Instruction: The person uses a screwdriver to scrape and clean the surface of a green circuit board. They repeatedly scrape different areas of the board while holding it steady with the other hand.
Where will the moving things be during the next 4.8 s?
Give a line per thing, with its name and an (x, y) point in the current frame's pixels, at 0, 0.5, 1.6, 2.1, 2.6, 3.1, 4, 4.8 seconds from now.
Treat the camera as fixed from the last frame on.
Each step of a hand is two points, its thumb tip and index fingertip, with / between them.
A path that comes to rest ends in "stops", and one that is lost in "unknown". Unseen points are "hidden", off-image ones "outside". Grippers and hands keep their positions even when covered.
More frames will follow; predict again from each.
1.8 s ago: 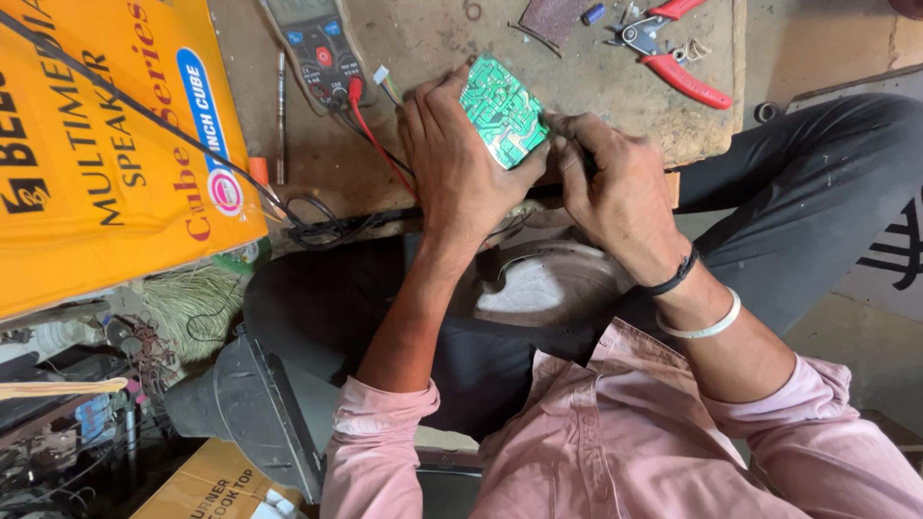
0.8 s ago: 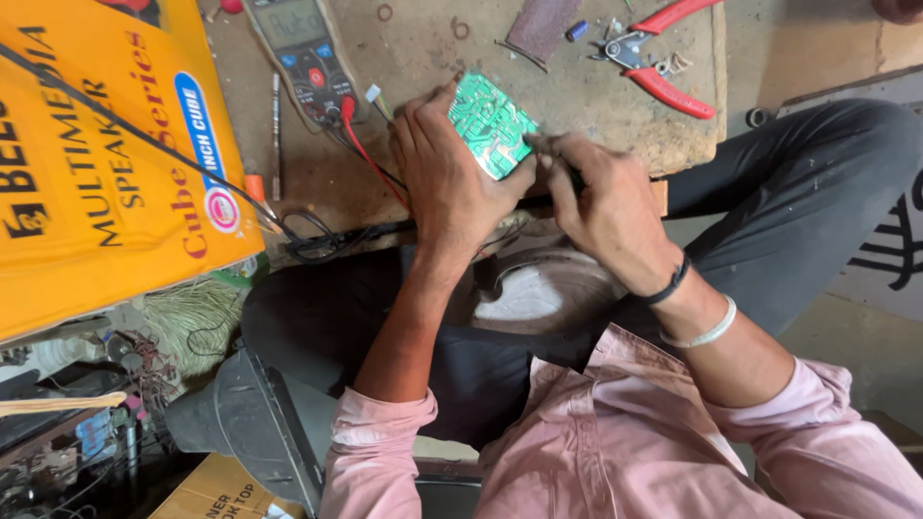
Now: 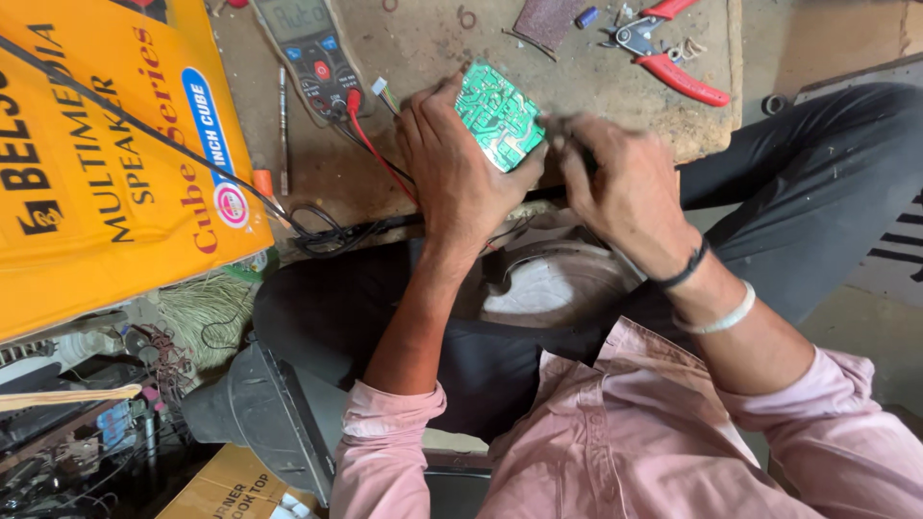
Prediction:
green-handled screwdriver: (584, 156) (584, 149) (585, 154) (585, 155) (583, 155) (584, 154) (591, 133) (584, 143)
left hand: (539, 143)/(459, 75) (539, 143)/(461, 72) (539, 144)/(459, 72) (538, 143)/(460, 71) (537, 145)/(459, 73) (536, 142)/(457, 72) (536, 140)/(464, 72) (540, 144)/(468, 55)
right hand: (563, 148)/(555, 129) (561, 141)/(556, 124) (563, 142)/(558, 127) (562, 146)/(548, 127) (563, 151)/(543, 126) (560, 146)/(543, 125) (567, 125)/(571, 112) (567, 136)/(557, 113)

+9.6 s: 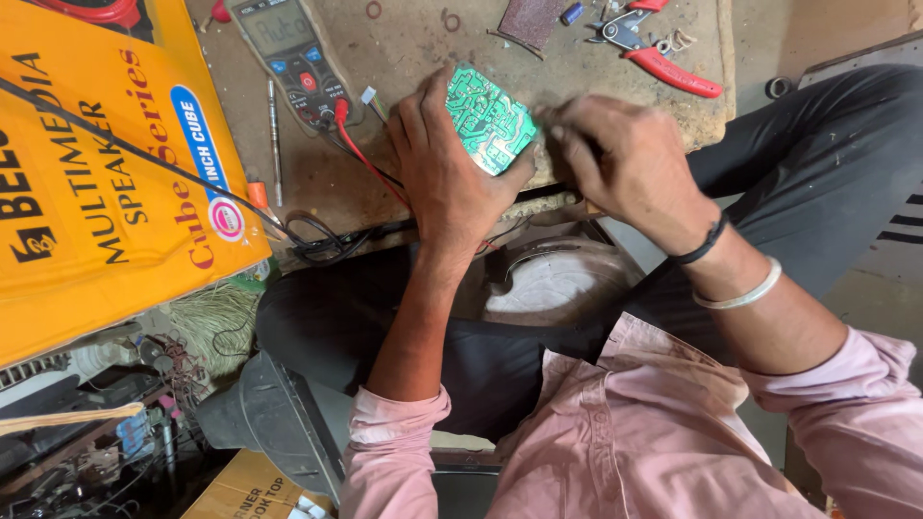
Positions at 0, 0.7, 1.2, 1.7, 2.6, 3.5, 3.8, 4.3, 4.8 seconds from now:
green-handled screwdriver: (588, 146) (601, 126) (576, 147) (576, 158) (566, 150) (567, 145) (564, 148) (566, 152) (561, 143)
left hand: (531, 145)/(449, 64) (526, 149)/(453, 60) (536, 153)/(463, 58) (536, 155)/(471, 59) (532, 152)/(466, 56) stops
right hand: (556, 132)/(552, 125) (570, 116)/(562, 102) (549, 149)/(542, 130) (556, 158)/(539, 133) (547, 146)/(533, 130) (542, 140)/(535, 125) (545, 143)/(536, 129) (543, 148)/(538, 131) (540, 138)/(532, 121)

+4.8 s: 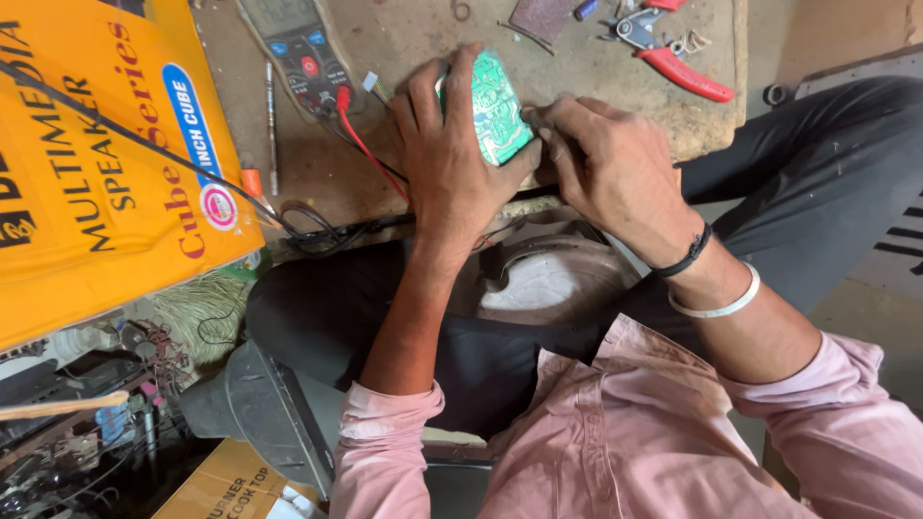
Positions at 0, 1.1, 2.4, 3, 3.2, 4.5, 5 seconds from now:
green circuit board: (492, 108) (494, 112) (479, 102) (421, 93) (398, 146) (511, 134) (592, 136)
green-handled screwdriver: (571, 147) (571, 148) (593, 100) (555, 77) (512, 122) (646, 122) (664, 109)
left hand: (534, 147)/(478, 48) (532, 147)/(469, 44) (529, 150)/(410, 47) (456, 93)/(365, 33) (424, 86)/(347, 53) (486, 119)/(480, 99) (561, 143)/(564, 36)
right hand: (550, 140)/(543, 122) (549, 140)/(540, 123) (575, 100)/(565, 82) (534, 88)/(524, 62) (495, 144)/(477, 118) (634, 143)/(630, 121) (648, 123)/(653, 112)

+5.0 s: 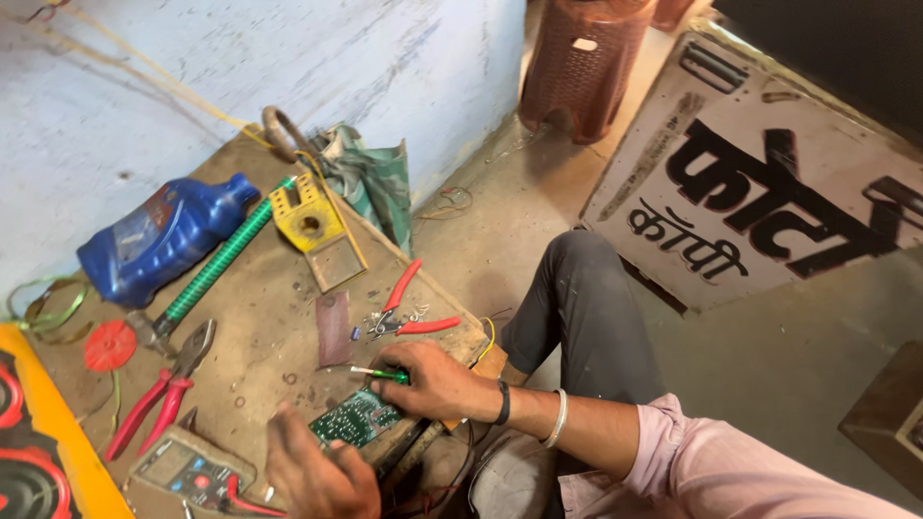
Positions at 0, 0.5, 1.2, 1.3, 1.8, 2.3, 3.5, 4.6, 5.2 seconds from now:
green circuit board: (353, 420) (351, 406) (337, 422) (336, 418) (328, 407) stops
green-handled screwdriver: (384, 373) (381, 363) (362, 390) (364, 387) (353, 396) stops
left hand: (342, 434)/(291, 400) (389, 398)/(318, 384) (366, 422)/(306, 402) (366, 415)/(304, 398) (355, 409)/(303, 403) (359, 410)/(307, 407) stops
right hand: (377, 390)/(382, 377) (377, 386)/(361, 348) (353, 400)/(333, 389) (354, 397)/(334, 386) (342, 404)/(325, 396) (348, 404)/(322, 404) (346, 402)/(320, 401) (345, 401)/(322, 398) (337, 403)/(318, 400)

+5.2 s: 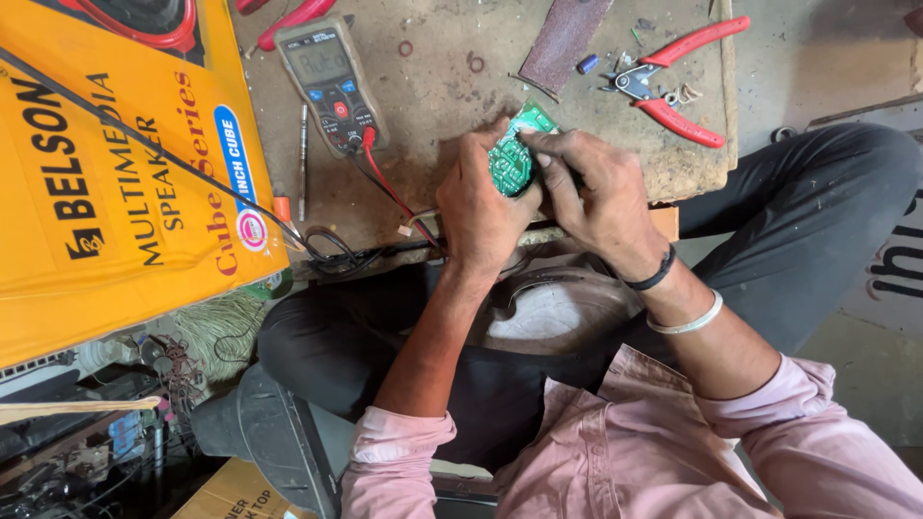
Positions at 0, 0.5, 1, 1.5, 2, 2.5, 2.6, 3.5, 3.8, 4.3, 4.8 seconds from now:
green-handled screwdriver: (562, 167) (552, 175) (541, 169) (549, 168) (562, 162) (570, 154) (567, 153) (563, 161) (562, 162) (560, 167) (567, 163)
right hand: (546, 156)/(534, 136) (538, 169)/(528, 144) (531, 168)/(529, 151) (540, 163)/(529, 141) (539, 151)/(533, 140) (540, 147)/(529, 132) (539, 144)/(528, 131) (537, 154)/(527, 138) stops

